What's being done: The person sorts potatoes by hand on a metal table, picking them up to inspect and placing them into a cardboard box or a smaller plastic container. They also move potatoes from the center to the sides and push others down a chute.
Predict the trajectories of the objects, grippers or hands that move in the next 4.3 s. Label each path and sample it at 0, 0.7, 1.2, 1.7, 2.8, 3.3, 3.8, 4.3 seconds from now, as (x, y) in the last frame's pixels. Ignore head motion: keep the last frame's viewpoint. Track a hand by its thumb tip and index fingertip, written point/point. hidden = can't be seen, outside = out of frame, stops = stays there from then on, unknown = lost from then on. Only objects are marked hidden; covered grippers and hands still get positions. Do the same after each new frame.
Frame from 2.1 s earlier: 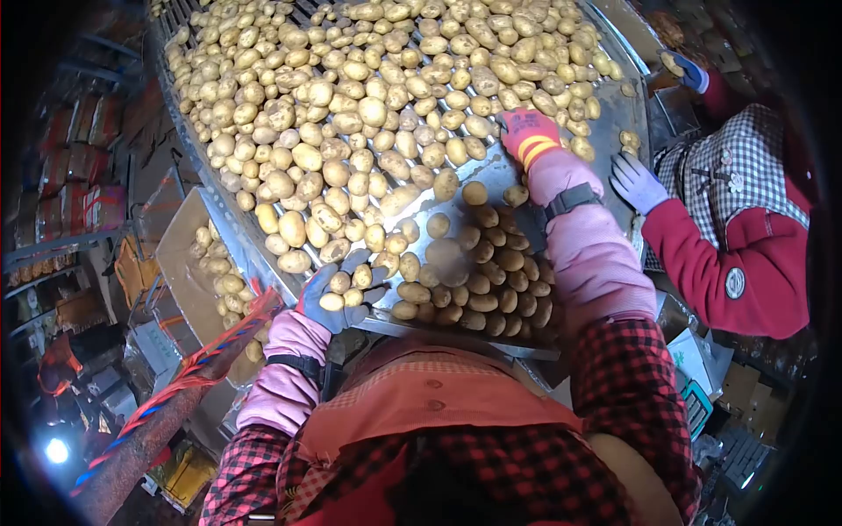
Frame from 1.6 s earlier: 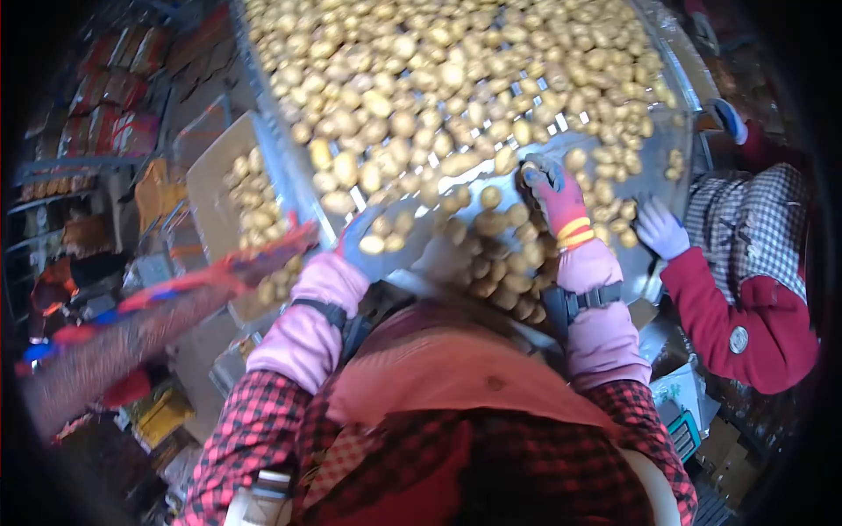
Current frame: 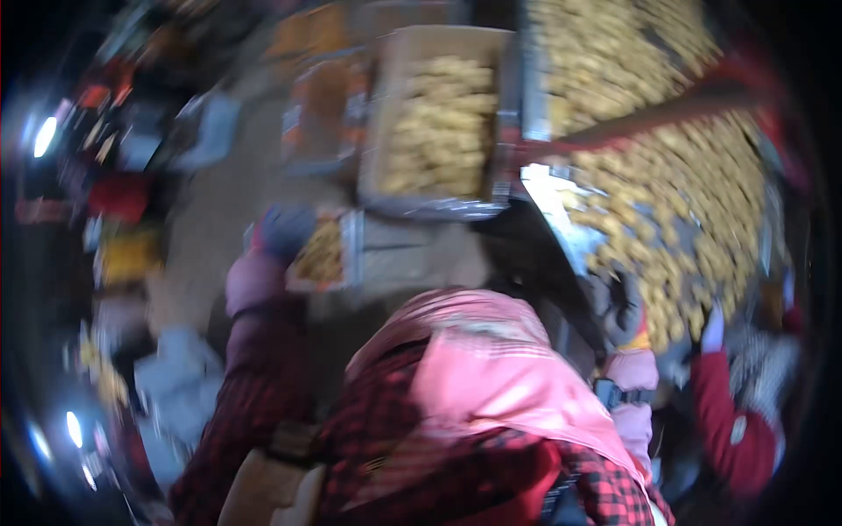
left hand: (311, 231)/(313, 221) (615, 295)/(639, 261) (623, 210)/(637, 177) (656, 271)/(675, 259) (574, 211)/(594, 191) (592, 229)/(605, 208) (642, 274)/(629, 305) (640, 288)/(632, 291)
right hand: (618, 269)/(604, 257) (610, 367)/(617, 353) (658, 261)/(677, 257) (611, 345)/(631, 326) (633, 327)/(646, 314) (622, 257)/(637, 256) (614, 293)/(626, 288) (604, 348)/(603, 342)

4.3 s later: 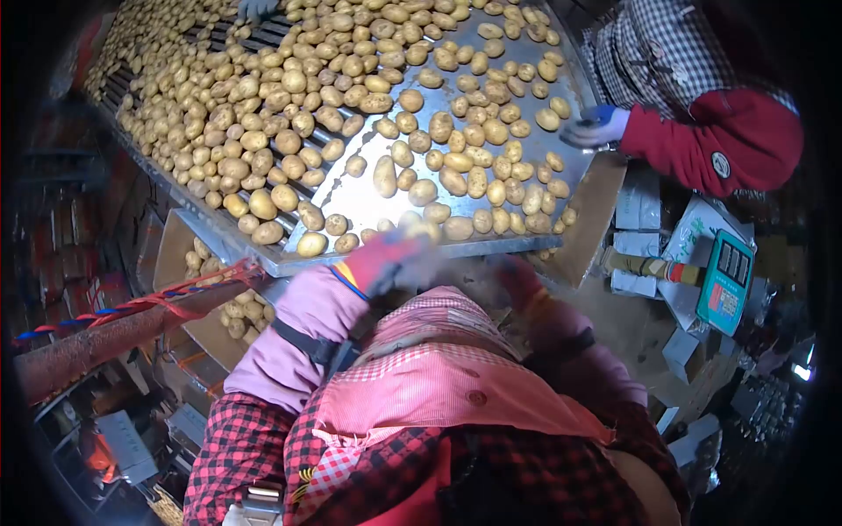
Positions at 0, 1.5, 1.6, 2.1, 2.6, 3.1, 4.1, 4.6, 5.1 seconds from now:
left hand: (413, 239)/(423, 235) (299, 215)/(274, 189) (298, 213)/(272, 189) (290, 209)/(270, 191) (296, 214)/(275, 190) (308, 219)/(279, 186) (328, 222)/(329, 198) (284, 343)/(291, 322) (229, 318)/(248, 302)
right hand: (480, 280)/(479, 271) (360, 207)/(345, 178) (355, 145)/(338, 110) (259, 102)/(260, 85) (439, 133)/(436, 100) (313, 204)/(290, 174) (351, 189)/(356, 170) (388, 237)/(387, 222) (439, 273)/(438, 252)

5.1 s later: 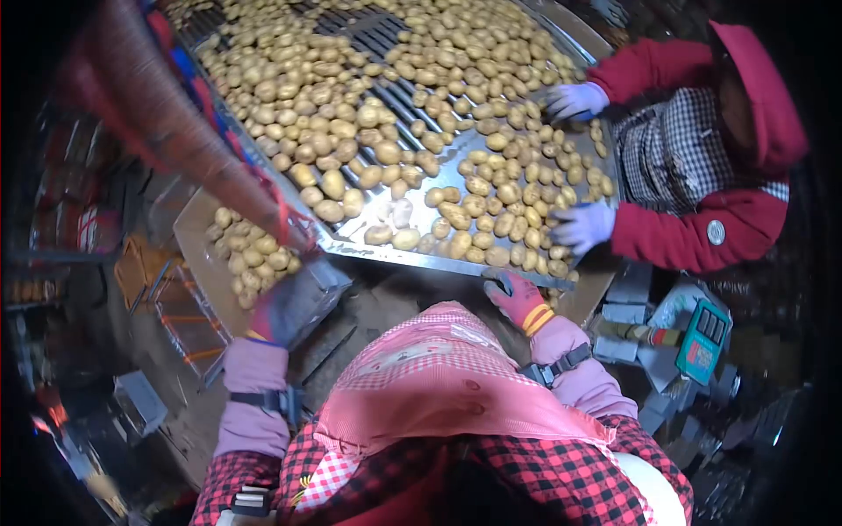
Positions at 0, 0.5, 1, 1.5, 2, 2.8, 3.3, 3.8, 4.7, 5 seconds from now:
handful of small potatoes: hidden hidden (376, 212) (371, 211) (369, 217) (369, 216) (378, 218) (388, 221) (435, 193) (435, 214)
left hand: (274, 277)/(297, 269) (391, 226)/(402, 231) (383, 211)/(395, 214) (381, 211)/(392, 212) (381, 220)/(385, 219) (381, 217)/(386, 216) (382, 218)/(388, 215) (381, 211)/(399, 206) (436, 172)/(448, 177) (430, 189)/(449, 192)
right hand: (490, 287)/(490, 272) (507, 212)/(507, 196) (503, 172)/(507, 149) (452, 178)/(443, 169) (433, 62)/(420, 60) (443, 86)/(439, 80) (437, 139)/(437, 131) (404, 170)/(405, 148) (509, 254)/(506, 231) (540, 190)/(544, 173)

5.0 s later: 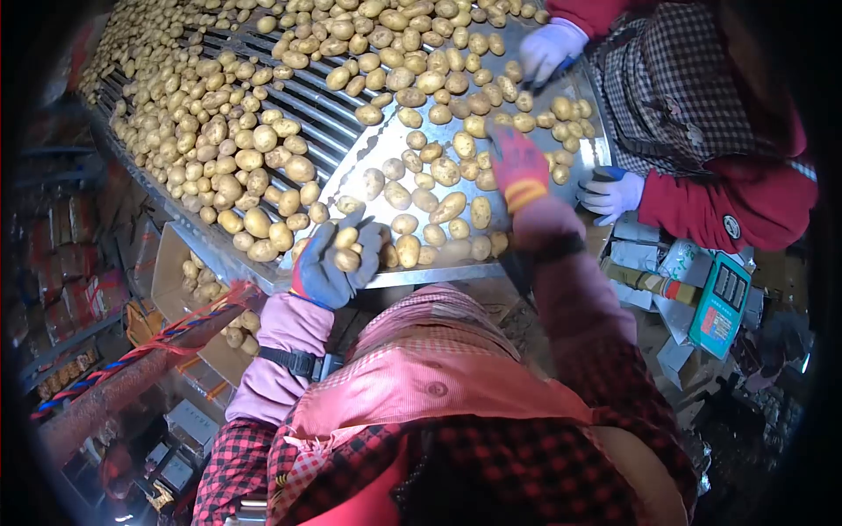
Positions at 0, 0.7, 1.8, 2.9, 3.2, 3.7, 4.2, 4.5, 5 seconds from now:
handful of small potatoes: (346, 250) (332, 299) (317, 293) (307, 302) (285, 336) (260, 425) (298, 464) hidden hidden
pair of yellow potatoes: hidden hidden hidden (395, 189) (341, 263) (301, 382) (254, 430) hidden hidden
left hand: (331, 226)/(360, 214) (306, 280)/(335, 264) (298, 258)/(318, 276) (281, 283)/(312, 261) (256, 324)/(277, 300) (241, 425)/(241, 407) (285, 472)/(278, 456) (276, 473)/(275, 457) (274, 382)/(263, 361)
right hand: (492, 160)/(495, 135) (444, 158)/(436, 144) (434, 115)/(438, 91) (385, 189)/(375, 170) (339, 256)/(320, 231) (278, 365)/(278, 369) (231, 422)/(233, 422) (197, 428)/(208, 428) (375, 341)/(363, 327)

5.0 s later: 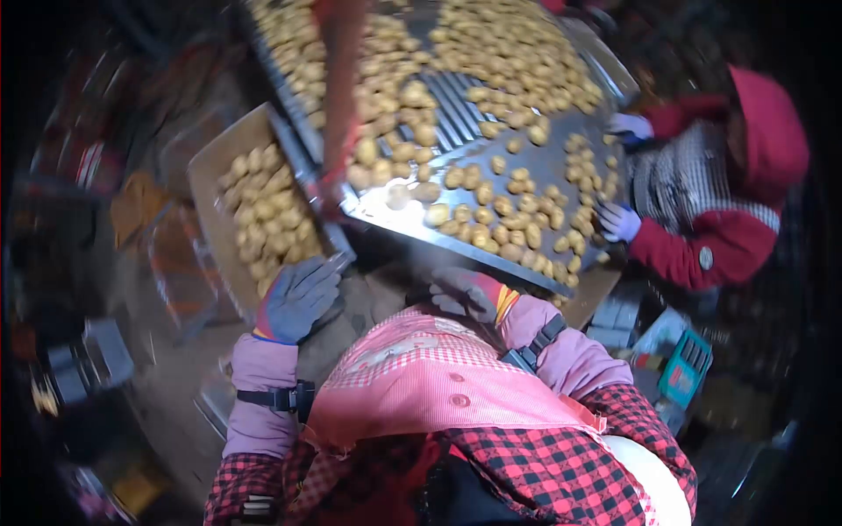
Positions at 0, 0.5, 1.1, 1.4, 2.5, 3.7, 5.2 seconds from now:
left hand: (317, 295)/(312, 269) (498, 212)/(502, 186) (412, 170)/(410, 142) (411, 170)/(407, 143) (414, 168)/(413, 140) (247, 205)/(242, 200) (419, 178)/(400, 145)
right hand: (454, 289)/(434, 279) (499, 246)/(501, 226) (527, 126)/(528, 108) (552, 101)/(556, 98) (526, 104)/(521, 97) (473, 202)/(448, 207) (506, 259)/(497, 252)

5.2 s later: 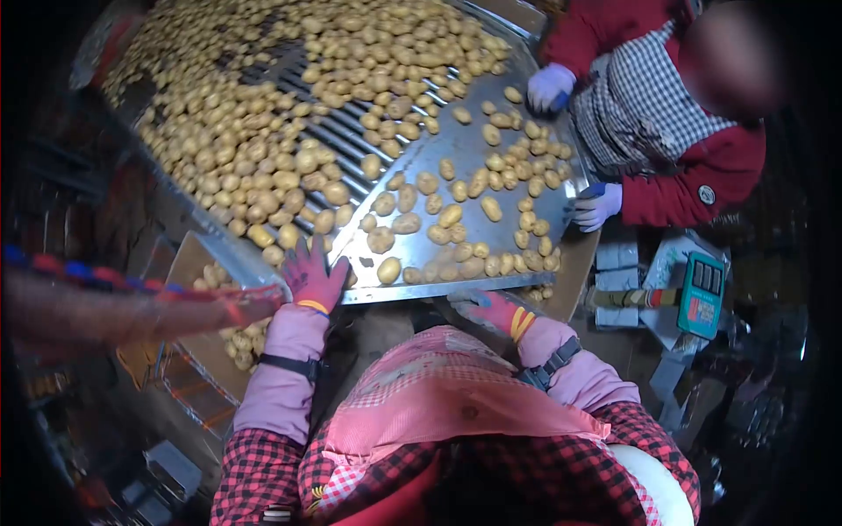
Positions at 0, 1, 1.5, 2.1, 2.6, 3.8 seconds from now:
left hand: (344, 264)/(313, 238) (339, 259)/(322, 230) (362, 314)/(332, 284) (374, 229)/(330, 194) (462, 188)/(466, 172) (300, 337)/(309, 316)
right hand: (461, 306)/(453, 296) (399, 99)/(403, 65) (213, 186)/(200, 171) (383, 183)/(364, 160) (510, 186)/(519, 166) (490, 298)/(490, 274)

